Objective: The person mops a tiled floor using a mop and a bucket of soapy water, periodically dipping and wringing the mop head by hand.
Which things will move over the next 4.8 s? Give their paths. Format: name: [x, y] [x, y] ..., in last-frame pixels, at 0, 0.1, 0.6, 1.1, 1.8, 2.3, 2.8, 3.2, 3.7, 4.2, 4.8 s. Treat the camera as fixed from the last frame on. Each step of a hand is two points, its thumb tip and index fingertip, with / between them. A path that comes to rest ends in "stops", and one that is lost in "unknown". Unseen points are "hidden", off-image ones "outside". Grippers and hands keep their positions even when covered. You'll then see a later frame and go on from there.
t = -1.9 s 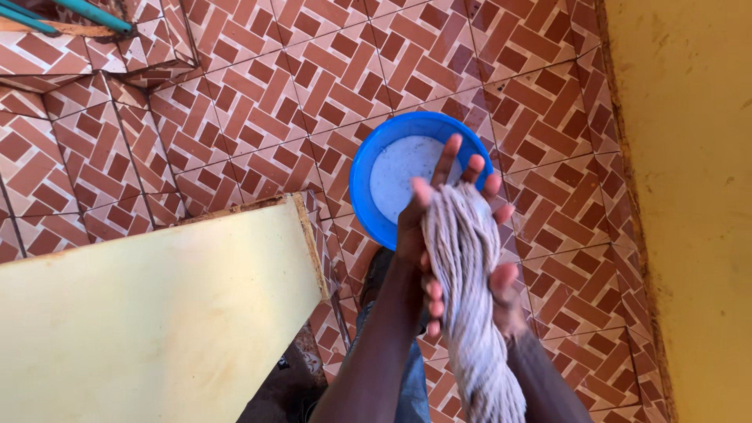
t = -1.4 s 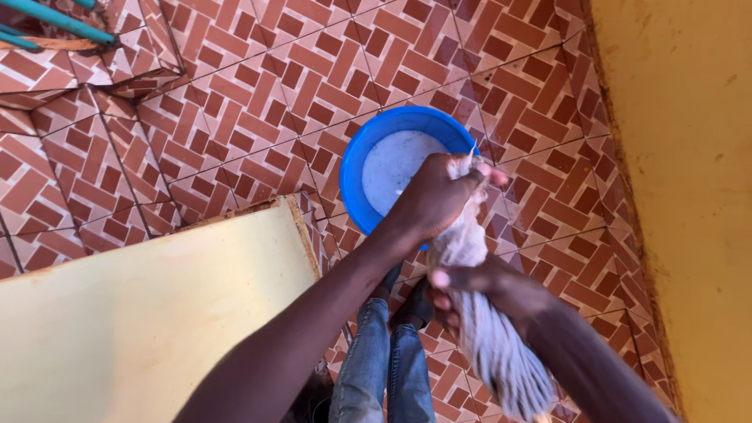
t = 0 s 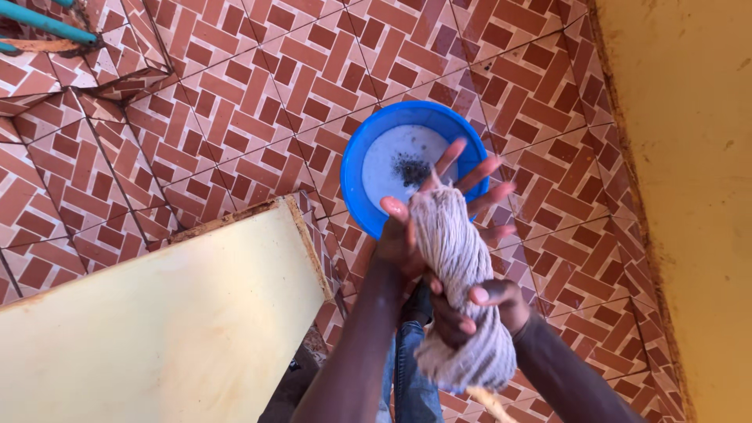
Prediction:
string mop with wooden handle: [461, 273] [465, 283] [501, 305] [477, 310] [447, 284] [545, 326] outside outside outside outside outside
left hand: [391, 199]/[467, 141] [390, 205]/[487, 121] [536, 179]/[539, 222] [480, 158]/[484, 192] [441, 171]/[445, 167] [450, 155]/[467, 176] [557, 359]/[560, 386] outside outside outside outside
right hand: [479, 291]/[439, 291] [493, 303]/[447, 304] [488, 341]/[452, 314] [437, 267]/[441, 263] [410, 240]/[443, 224] [460, 267]/[508, 235] outside outside outside unknown

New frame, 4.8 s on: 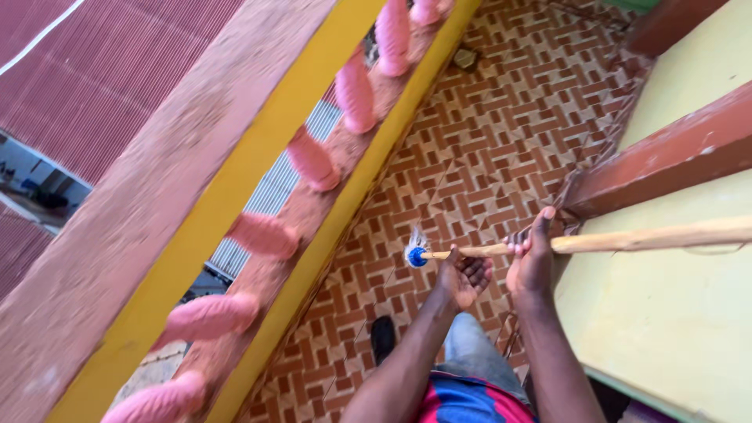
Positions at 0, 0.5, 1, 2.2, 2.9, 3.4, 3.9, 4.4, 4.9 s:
string mop with wooden handle: [493, 250] [618, 151] [723, 4] outside outside outside outside outside outside
left hand: [452, 246]/[479, 255] [580, 155]/[590, 165] [639, 28]/[654, 33] outside outside outside outside outside outside
right hand: [552, 216]/[534, 245] [679, 93]/[672, 115] outside outside outside outside outside outside outside

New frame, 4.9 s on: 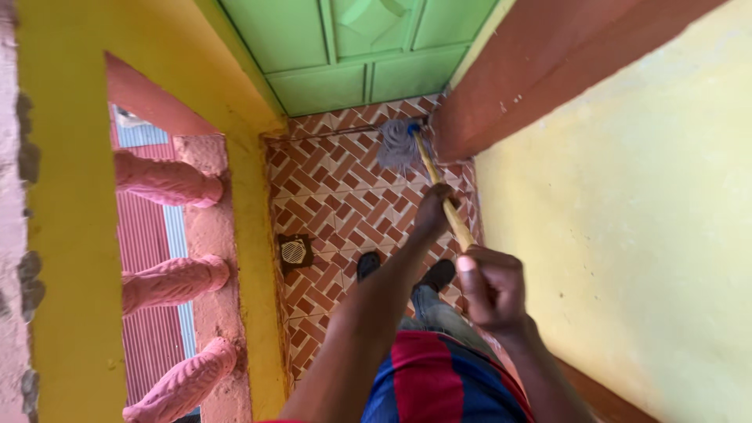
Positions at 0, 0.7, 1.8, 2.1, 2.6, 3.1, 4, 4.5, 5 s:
string mop with wooden handle: [439, 186] [464, 249] [503, 272] [519, 305] [504, 293] [449, 360] [546, 408] outside outside
left hand: [459, 203]/[457, 201] [465, 254]/[466, 246] [521, 271]/[499, 271] [517, 310]/[514, 309] [498, 281]/[491, 279] [438, 333]/[434, 326] [542, 402]/[537, 393] [418, 408]/[415, 405] outside
right hand: [472, 260]/[482, 287] [675, 282]/[635, 315] [611, 316]/[583, 344] [709, 369]/[667, 394] [714, 382]/[680, 422] [611, 407]/outside outside outside outside

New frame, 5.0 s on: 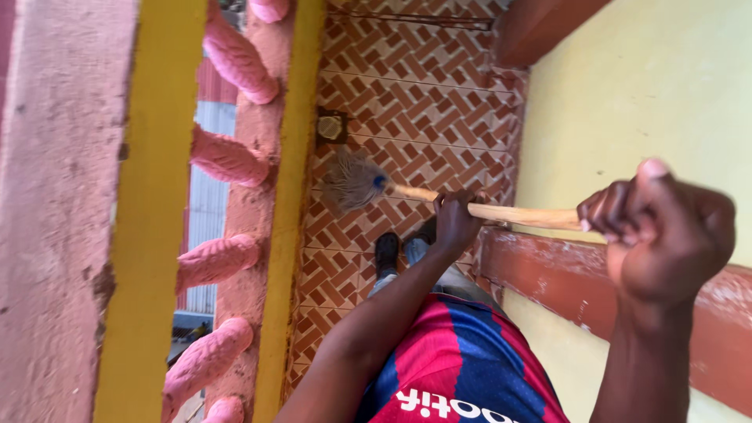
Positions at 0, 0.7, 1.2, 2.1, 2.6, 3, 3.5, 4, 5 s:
string mop with wooden handle: [482, 211] [534, 265] [442, 278] [567, 344] [499, 363] [452, 398] [517, 411] [468, 387] [397, 398]
left hand: [484, 203]/[480, 201] [522, 266]/[521, 260] [436, 265]/[437, 260] [564, 325]/[554, 317] [488, 341]/[491, 328] [448, 362]/[449, 355] [523, 380]/[526, 371] [465, 371]/[465, 360] [421, 351]/[419, 355]
right hand: [659, 175]/[657, 243] outside/[727, 370] [618, 309]/[600, 348] outside outside outside outside outside outside

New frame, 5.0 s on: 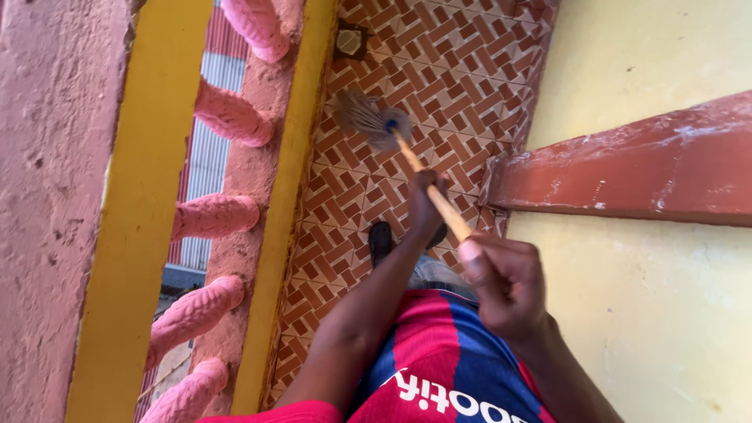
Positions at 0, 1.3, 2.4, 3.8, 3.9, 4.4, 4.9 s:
string mop with wooden handle: [421, 172] [431, 247] outside [443, 399] [457, 411] [520, 403] [423, 406]
left hand: [439, 178]/[436, 185] [429, 240]/[425, 232] [558, 392]/[555, 381] [448, 351]/[445, 345] [467, 358]/[464, 352] [520, 391]/[516, 379] [424, 363]/[422, 355]
right hand: [469, 248]/[484, 284] [620, 295]/[592, 327] outside outside outside outside outside

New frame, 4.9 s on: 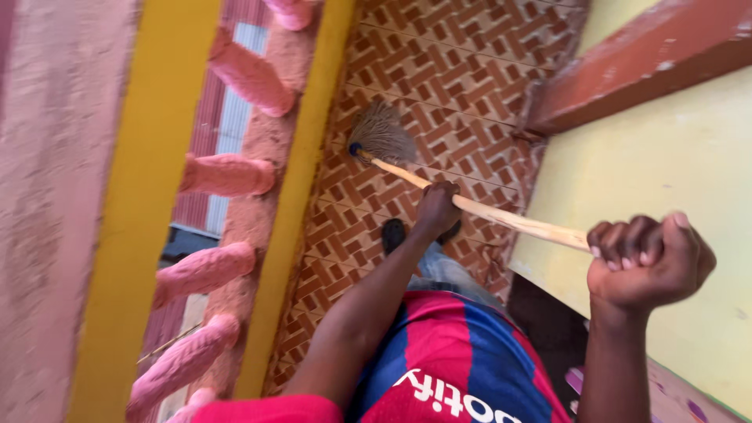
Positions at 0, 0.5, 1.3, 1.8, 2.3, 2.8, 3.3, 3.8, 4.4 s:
string mop with wooden handle: [465, 204] [438, 233] [442, 233] [456, 250] [535, 290] [564, 348] [609, 390] [507, 377] [493, 413]
left hand: [462, 203]/[460, 196] [443, 229]/[439, 224] [454, 235]/[453, 223] [472, 249]/[466, 240] [530, 274]/[530, 267] [553, 303]/[545, 300] [591, 352]/[583, 345] [497, 349]/[495, 344] [507, 362]/[494, 357]
right hand: [694, 220]/[662, 264] [601, 157]/[606, 221] [606, 219]/[621, 252] [662, 263]/[648, 315] outside outside outside outside outside

